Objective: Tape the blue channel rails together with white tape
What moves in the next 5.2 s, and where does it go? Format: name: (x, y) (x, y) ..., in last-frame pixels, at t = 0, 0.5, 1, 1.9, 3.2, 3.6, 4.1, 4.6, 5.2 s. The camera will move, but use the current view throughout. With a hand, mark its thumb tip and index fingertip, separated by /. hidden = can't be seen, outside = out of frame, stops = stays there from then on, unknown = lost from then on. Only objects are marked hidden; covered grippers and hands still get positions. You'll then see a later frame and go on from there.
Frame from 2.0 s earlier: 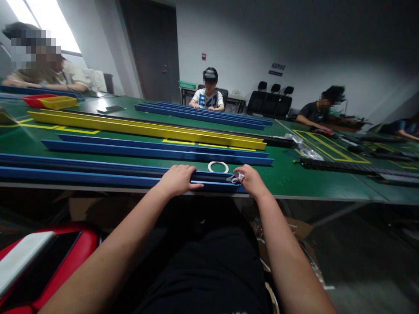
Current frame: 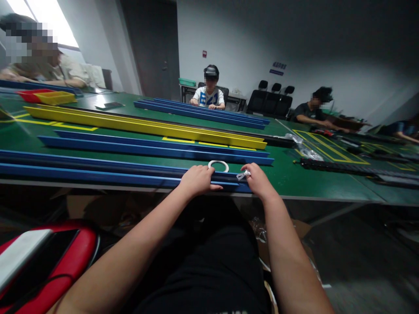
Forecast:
long blue channel rail: (122, 174) (126, 175) (126, 175) (139, 176) (122, 176) (120, 175) stops
white tape backing strip: (244, 175) (248, 175) (248, 176) (257, 177) (240, 177) stops
left hand: (221, 188)/(212, 175) (222, 189)/(214, 173) (223, 189)/(214, 174) (233, 190)/(222, 176) (198, 188)/(194, 170) (198, 187)/(193, 171) (198, 187)/(193, 171) (225, 190)/(215, 176) (212, 189)/(204, 174)
right hand: (248, 175)/(241, 171) (251, 174)/(246, 170) (253, 175)/(246, 169) (261, 175)/(254, 169) (240, 175)/(241, 177) (247, 178)/(240, 169) (240, 180)/(240, 181) (240, 178)/(238, 181) (245, 178)/(242, 178)

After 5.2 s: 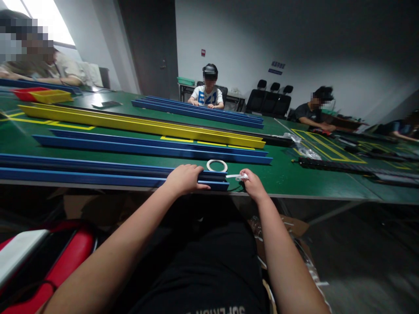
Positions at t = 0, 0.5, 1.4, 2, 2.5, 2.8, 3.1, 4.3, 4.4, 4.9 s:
white tape backing strip: (240, 177) (245, 176) (253, 173) (251, 175) (244, 174) (237, 172) (240, 182) (287, 185) (290, 185) (292, 197)
right hand: (243, 177)/(240, 177) (245, 174)/(243, 177) (252, 172)/(254, 172) (250, 170)/(253, 170) (248, 170)/(248, 172) (245, 176)/(245, 175) (238, 179)/(242, 180) (278, 169)/(278, 166) (288, 168)/(280, 168) (282, 168)/(279, 169)

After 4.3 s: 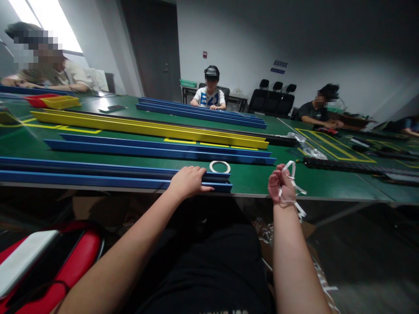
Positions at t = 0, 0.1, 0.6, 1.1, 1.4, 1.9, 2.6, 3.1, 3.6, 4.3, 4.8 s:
white tape backing strip: (293, 186) (296, 187) (299, 199) (296, 191) (301, 191) (354, 193) (294, 180) (283, 154) (266, 172) (293, 180) (275, 152)
right hand: (284, 170)/(284, 167) (294, 169)/(285, 169) (287, 169)/(284, 170) (283, 169)/(282, 172) (284, 170)/(288, 169) (349, 172)/(353, 174) (257, 179)/(266, 184) (292, 138)/(293, 135) (276, 160)/(274, 159) (262, 177)/(262, 173) (269, 161)/(264, 160)

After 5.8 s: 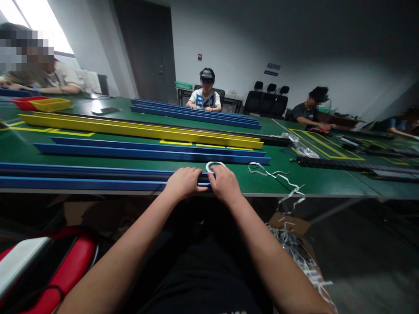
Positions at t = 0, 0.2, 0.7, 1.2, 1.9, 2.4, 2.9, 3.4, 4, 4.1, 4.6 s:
long blue channel rail: (114, 179) (115, 179) (112, 179) (129, 178) (138, 179) (139, 179) (146, 179) stops
white tape backing strip: (282, 179) (282, 179) (282, 179) (282, 179) (282, 179) (282, 179) (282, 179) (282, 179) (291, 170) (299, 171) (303, 186)
left hand: (207, 188)/(201, 176) (201, 184)/(203, 172) (189, 188)/(181, 174) (216, 188)/(204, 177) (190, 186)/(185, 170) (182, 185)/(174, 170) (200, 185)/(190, 173) stops
right hand: (209, 174)/(210, 170) (199, 176)/(207, 174) (203, 175)/(207, 176) (230, 175)/(231, 177) (227, 175)/(231, 176) (224, 173)/(227, 175) (242, 174)/(242, 176) (240, 165)/(244, 170) (269, 163)/(273, 169) (285, 162)/(291, 169) (242, 163)/(243, 168)

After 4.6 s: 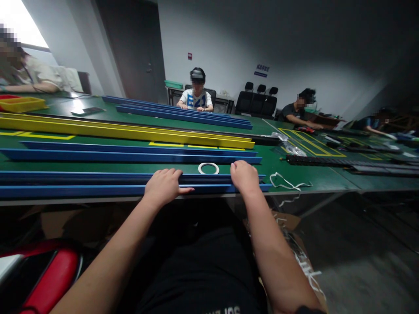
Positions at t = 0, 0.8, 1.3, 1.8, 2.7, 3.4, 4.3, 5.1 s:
long blue channel rail: (134, 185) (135, 185) (146, 184) (142, 181) (145, 176) (159, 178) (156, 178) (166, 181)
left hand: (192, 188)/(181, 176) (195, 186)/(184, 175) (209, 189)/(196, 178) (201, 184)/(190, 173) (196, 178)/(185, 167) (212, 184)/(202, 171) (192, 185)/(185, 170) (190, 186)/(184, 171)
right hand: (233, 164)/(235, 168) (217, 173)/(221, 178) (230, 173)/(232, 179) (225, 169)/(227, 175) (235, 162)/(237, 168) (246, 168)/(248, 175) (228, 171)/(229, 175) (247, 174)/(248, 178)

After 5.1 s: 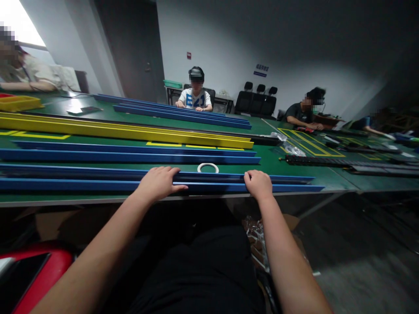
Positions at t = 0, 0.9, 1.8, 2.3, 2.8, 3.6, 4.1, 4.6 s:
long blue channel rail: (162, 181) (170, 183) (195, 185) (190, 185) (191, 187) (216, 185) (245, 177) (268, 149)
left hand: (187, 187)/(180, 171) (197, 188)/(187, 174) (183, 193)/(179, 175) (180, 194)/(179, 175) (181, 195)/(184, 178) (211, 197)/(212, 177) (222, 205)/(224, 183) (237, 210)/(222, 176)
right hand: (246, 174)/(246, 178) (242, 176)/(240, 175) (245, 188)/(241, 189) (229, 188)/(225, 190) (224, 188)/(229, 190) (263, 172)/(267, 176) (291, 152)/(305, 150) (317, 109)/(352, 96)

